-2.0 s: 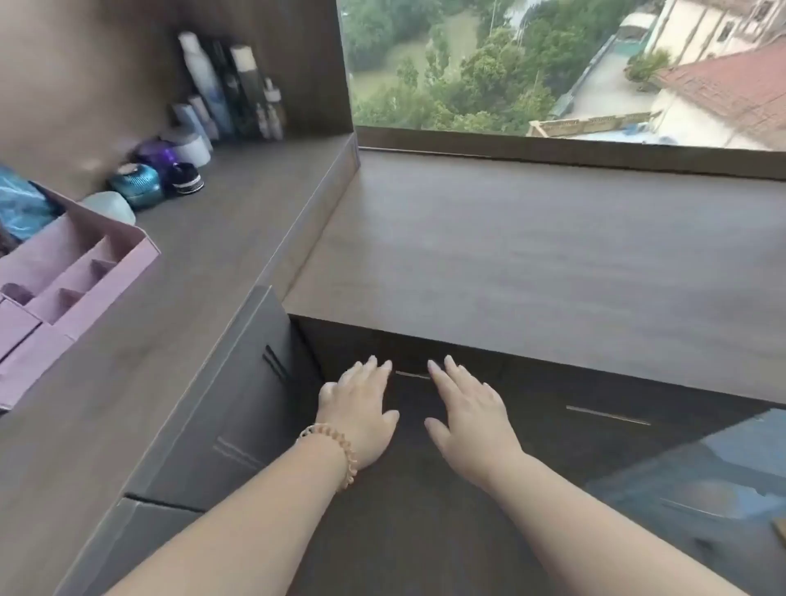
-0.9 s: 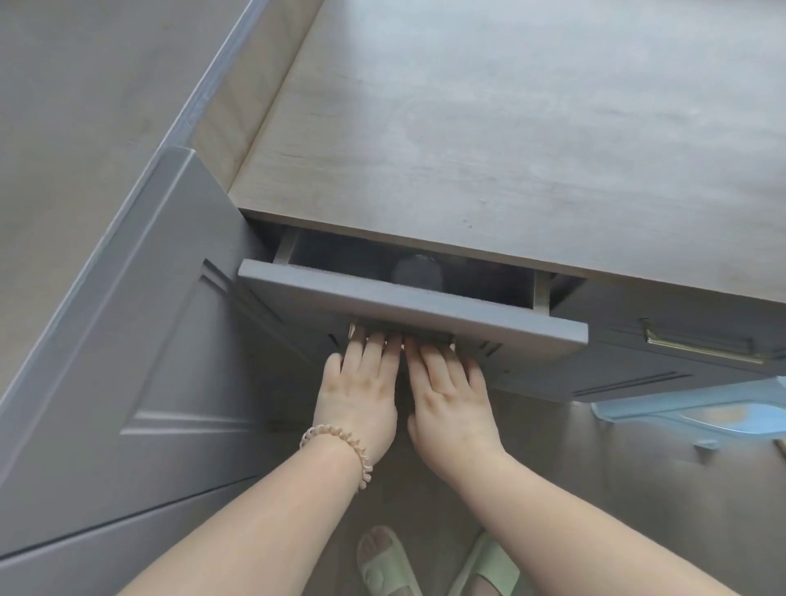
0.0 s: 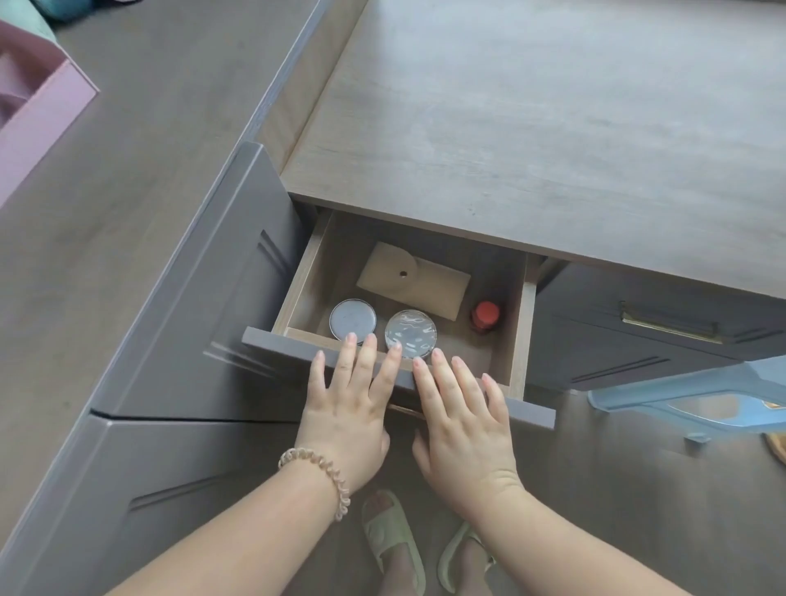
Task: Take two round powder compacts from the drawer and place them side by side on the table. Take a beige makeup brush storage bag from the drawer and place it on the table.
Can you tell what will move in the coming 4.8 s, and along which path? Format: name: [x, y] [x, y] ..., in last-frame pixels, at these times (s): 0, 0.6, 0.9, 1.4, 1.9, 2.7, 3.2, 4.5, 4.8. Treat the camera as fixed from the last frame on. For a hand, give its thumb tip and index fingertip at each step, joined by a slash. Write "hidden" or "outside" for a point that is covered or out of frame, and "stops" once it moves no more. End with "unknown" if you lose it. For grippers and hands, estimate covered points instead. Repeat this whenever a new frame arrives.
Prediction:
wooden drawer with gray front: [405, 322] [399, 351] stops
smooth silver round compact: [352, 320] hidden hidden hidden [393, 298] outside outside outside outside
faceted clear-lidded round compact: [410, 334] [410, 334] [410, 334] [388, 349] [458, 280] outside outside outside outside
left hand: [376, 441]/[387, 352] [372, 344]/[378, 278] [363, 367]/[388, 296] [359, 339]/[377, 308] [400, 329]/[396, 268] outside outside outside [693, 231]/[653, 201]
right hand: [425, 443]/[426, 367] [424, 366]/[422, 308] [415, 366]/[383, 318] [406, 388]/[381, 334] [457, 337]/[448, 267] outside outside outside [739, 263]/[712, 194]

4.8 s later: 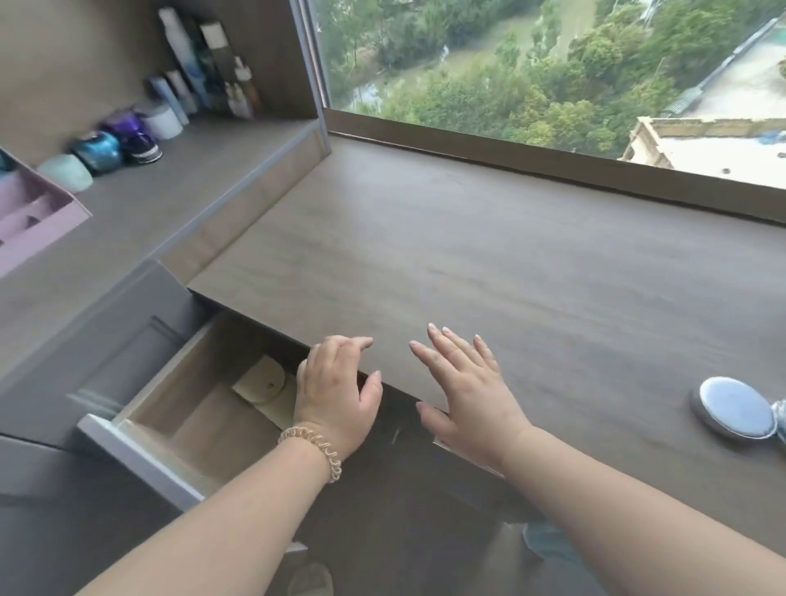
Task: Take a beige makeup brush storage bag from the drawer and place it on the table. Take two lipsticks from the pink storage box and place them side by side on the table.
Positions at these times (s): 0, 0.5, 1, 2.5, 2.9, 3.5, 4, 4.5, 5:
beige makeup brush pouch: [273, 393] [273, 393] [268, 393] outside outside outside outside outside hidden
left hand: [377, 371]/[369, 343] [233, 385]/[241, 364] [255, 401]/[254, 370] outside outside outside outside outside outside
right hand: [419, 403]/[411, 345] [249, 411]/[265, 384] [282, 411]/[285, 376] outside outside outside outside outside outside/[202, 481]

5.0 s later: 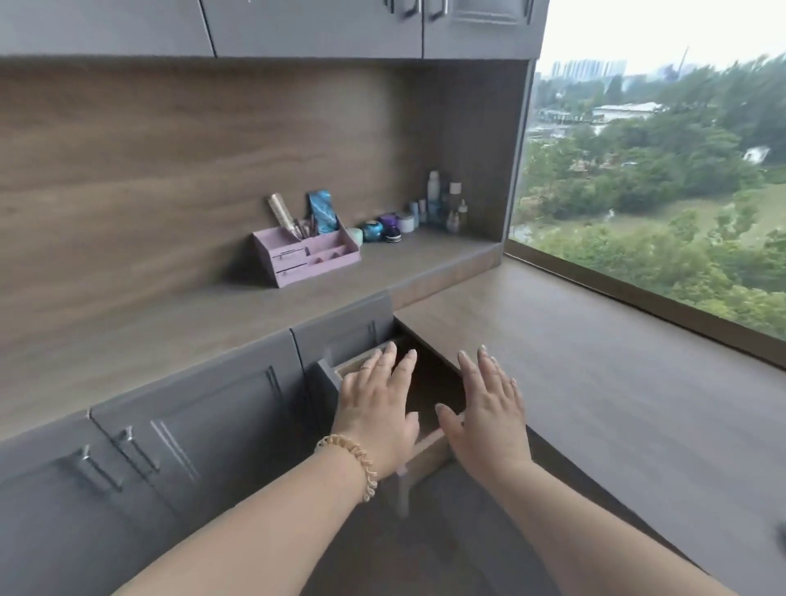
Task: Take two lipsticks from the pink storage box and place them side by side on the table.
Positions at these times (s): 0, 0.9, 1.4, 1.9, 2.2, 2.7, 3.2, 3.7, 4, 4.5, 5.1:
small pink organizer drawer: [292, 275] [292, 275] [292, 275] [278, 272] [275, 270] [273, 267] [276, 261] [271, 252] [273, 254] [267, 241] [267, 241]
black lipstick: hidden hidden hidden hidden hidden hidden [275, 270] [275, 270] [275, 270] [275, 270] [292, 287]
left hand: [419, 401]/[412, 340] [281, 291]/[269, 258] [270, 274]/[265, 244] [261, 280]/[266, 250] [262, 280]/[266, 249] [265, 283]/[266, 249] [272, 280]/[265, 246] [275, 278]/[266, 247] [272, 282]/[266, 248] [278, 280]/[280, 262] [286, 283]/[295, 281]
right hand: [437, 397]/[463, 345] [295, 294]/[299, 266] [291, 282]/[283, 260] [290, 285]/[283, 274] [293, 278]/[286, 275] [291, 274]/[287, 275] [304, 278]/[294, 279] [304, 271]/[296, 277] [311, 282]/[303, 288] [296, 268]/[294, 273] [296, 272]/[289, 271]

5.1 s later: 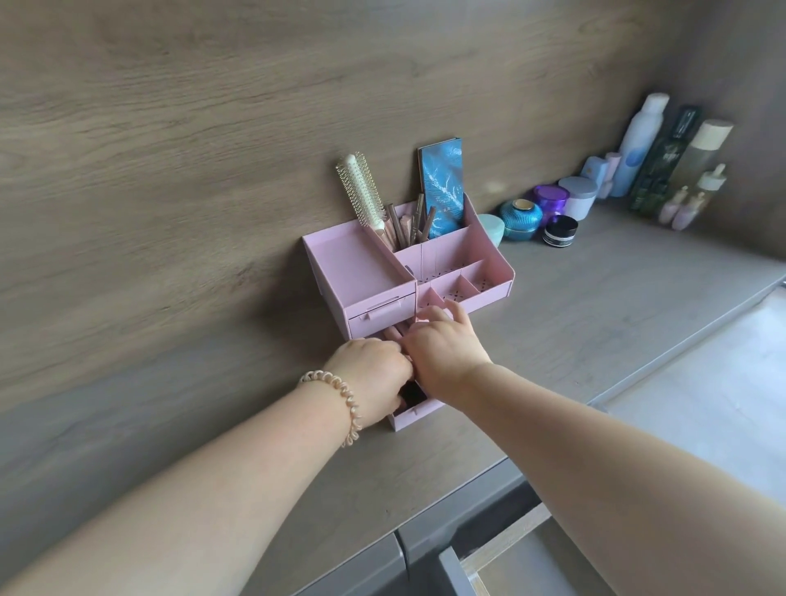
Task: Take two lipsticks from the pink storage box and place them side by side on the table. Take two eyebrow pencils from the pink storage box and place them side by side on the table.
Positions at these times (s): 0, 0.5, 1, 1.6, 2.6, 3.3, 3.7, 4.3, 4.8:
black lipstick: [409, 390] [409, 394] [359, 371] [513, 359] hidden hidden hidden hidden hidden
slim pale pink lipstick: [395, 335] [396, 337] [393, 369] [600, 413] hidden hidden hidden hidden hidden
left hand: [399, 385]/[414, 371] [391, 381]/[401, 369] [358, 376]/[348, 370] [517, 369]/[510, 341] unknown
right hand: [415, 348]/[397, 336] [404, 353]/[401, 355] [416, 368]/[393, 373] [568, 399]/[562, 376] unknown

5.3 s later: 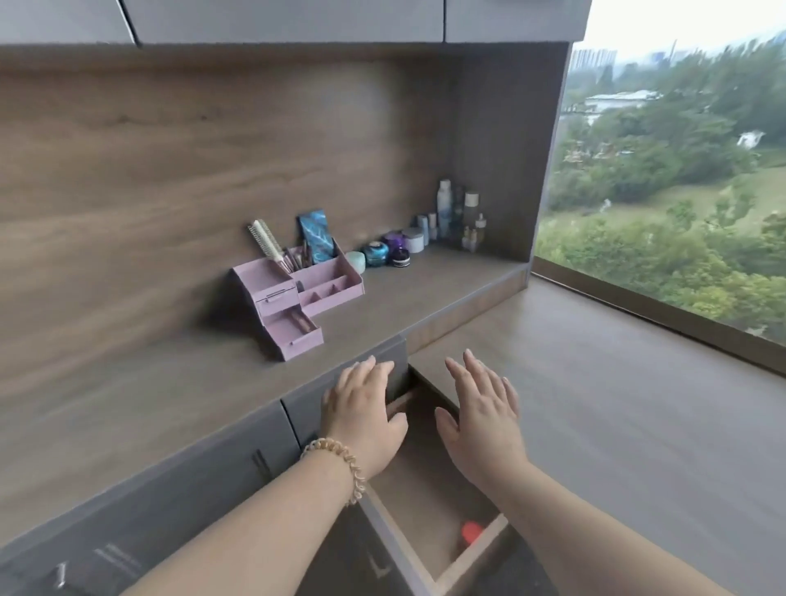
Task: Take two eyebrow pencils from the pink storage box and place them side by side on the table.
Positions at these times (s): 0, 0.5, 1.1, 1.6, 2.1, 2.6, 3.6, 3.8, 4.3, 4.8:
pair of brown eyebrow pencils: [301, 252] [301, 252] [301, 252] [301, 252] [295, 248] [291, 253] [295, 250] [296, 249] [298, 249] [288, 243]
left hand: [403, 400]/[391, 350] [299, 334]/[294, 300] [292, 287]/[283, 262] [297, 276]/[275, 251] [296, 277]/[283, 255] [295, 278]/[283, 257] [296, 280]/[284, 263] stops
right hand: [438, 402]/[447, 354] [317, 334]/[319, 293] [314, 274]/[311, 251] [304, 260]/[301, 247] [297, 256]/[298, 240] [292, 255]/[291, 243] [293, 249]/[298, 233] [296, 250]/[300, 246] [295, 251]/[297, 246] [290, 221]/[290, 219]

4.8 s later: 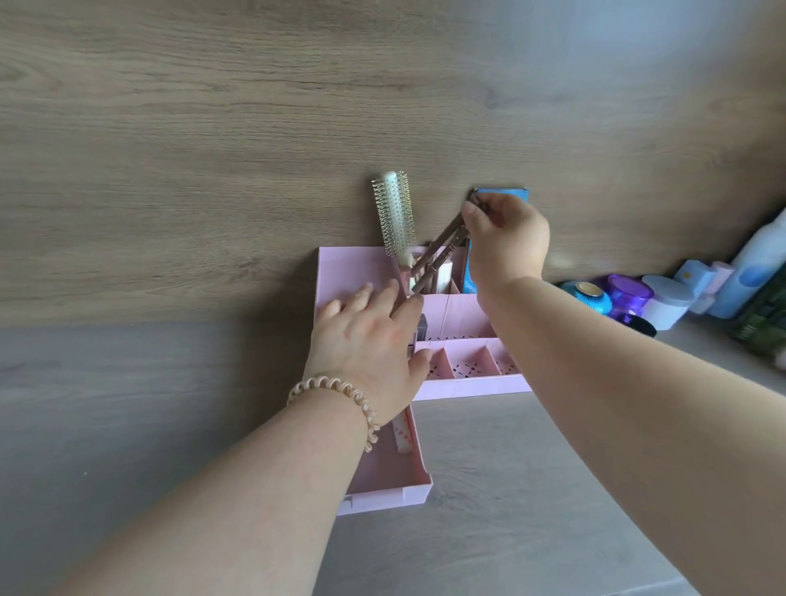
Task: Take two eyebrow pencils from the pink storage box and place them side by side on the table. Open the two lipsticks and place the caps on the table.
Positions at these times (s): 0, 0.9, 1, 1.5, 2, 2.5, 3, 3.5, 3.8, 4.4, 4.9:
pair of brown eyebrow pencils: [442, 247] outside hidden hidden hidden hidden hidden hidden hidden hidden hidden
left hand: [424, 351]/[414, 301] outside unknown
right hand: [467, 205]/[467, 200] outside unknown

